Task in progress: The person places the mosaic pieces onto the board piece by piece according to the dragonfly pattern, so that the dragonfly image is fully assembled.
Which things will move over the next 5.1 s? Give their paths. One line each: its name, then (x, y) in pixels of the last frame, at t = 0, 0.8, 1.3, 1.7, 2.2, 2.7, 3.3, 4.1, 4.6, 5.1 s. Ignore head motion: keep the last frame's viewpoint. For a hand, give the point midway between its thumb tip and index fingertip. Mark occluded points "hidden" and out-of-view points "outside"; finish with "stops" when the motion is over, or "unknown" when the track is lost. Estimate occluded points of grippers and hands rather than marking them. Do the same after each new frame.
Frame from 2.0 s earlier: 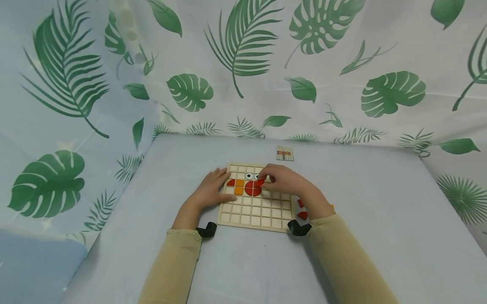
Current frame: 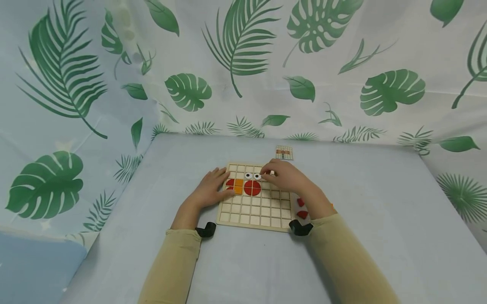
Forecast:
orange square piece: (329, 208) (329, 208) (330, 207) (328, 206) (328, 205) (329, 203) (328, 199) (302, 180) (281, 180) (268, 185)
right hand: (269, 176) (333, 192) (337, 207) (337, 206) (336, 205) (337, 203) (338, 200) (313, 182) (290, 181) (277, 185)

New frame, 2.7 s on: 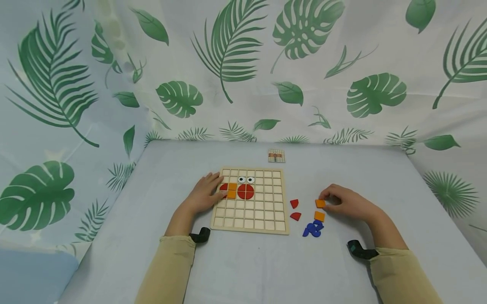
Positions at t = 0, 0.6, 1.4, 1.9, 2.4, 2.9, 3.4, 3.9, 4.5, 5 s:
orange square piece: (320, 203) (319, 200) (293, 182) (273, 183) (261, 188) stops
right hand: (328, 204) (329, 200) (304, 184) (282, 183) (270, 188) (268, 188) (270, 187) (290, 186) (307, 200) (306, 199)

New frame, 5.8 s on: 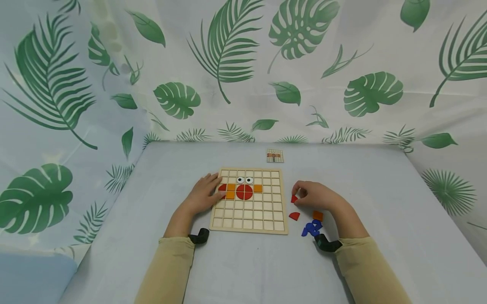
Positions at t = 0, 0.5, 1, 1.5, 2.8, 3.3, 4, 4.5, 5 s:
red quarter-circle piece: (294, 198) (295, 197) (294, 193) (282, 184) (266, 188) stops
right hand: (301, 199) (301, 199) (301, 195) (289, 187) (272, 188) (273, 187) (303, 192) (326, 205) (325, 209)

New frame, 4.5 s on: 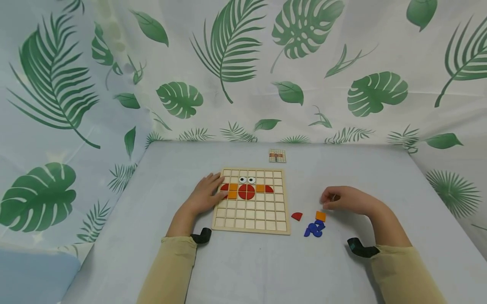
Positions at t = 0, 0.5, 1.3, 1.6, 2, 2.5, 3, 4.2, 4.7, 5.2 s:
orange square piece: (321, 216) (321, 216) (318, 207) (318, 206) (318, 204) (317, 201) (313, 194) (266, 192) (261, 195) (260, 196)
right hand: (329, 205) (327, 209) (324, 207) (324, 206) (324, 205) (324, 202) (320, 195) (272, 194) (267, 195) (267, 196)

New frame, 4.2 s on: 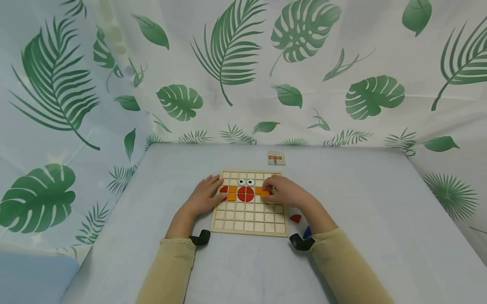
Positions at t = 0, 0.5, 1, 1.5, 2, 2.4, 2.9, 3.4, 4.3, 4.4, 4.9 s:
red quarter-circle piece: (296, 218) (296, 218) (296, 218) (296, 218) (296, 218) (296, 218) (296, 218) (296, 215) (297, 205) (298, 205) (298, 200)
right hand: (271, 195) (266, 197) (266, 198) (271, 195) (297, 200) (309, 207) (309, 210) (307, 210) (305, 207) stops

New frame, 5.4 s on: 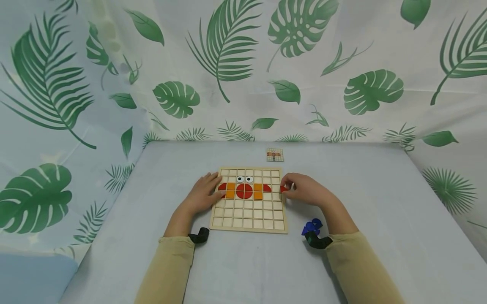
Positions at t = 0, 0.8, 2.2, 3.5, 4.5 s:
red quarter-circle piece: (284, 189) (267, 194) stops
right hand: (291, 191) (274, 195) (315, 201) (324, 210) (323, 207)

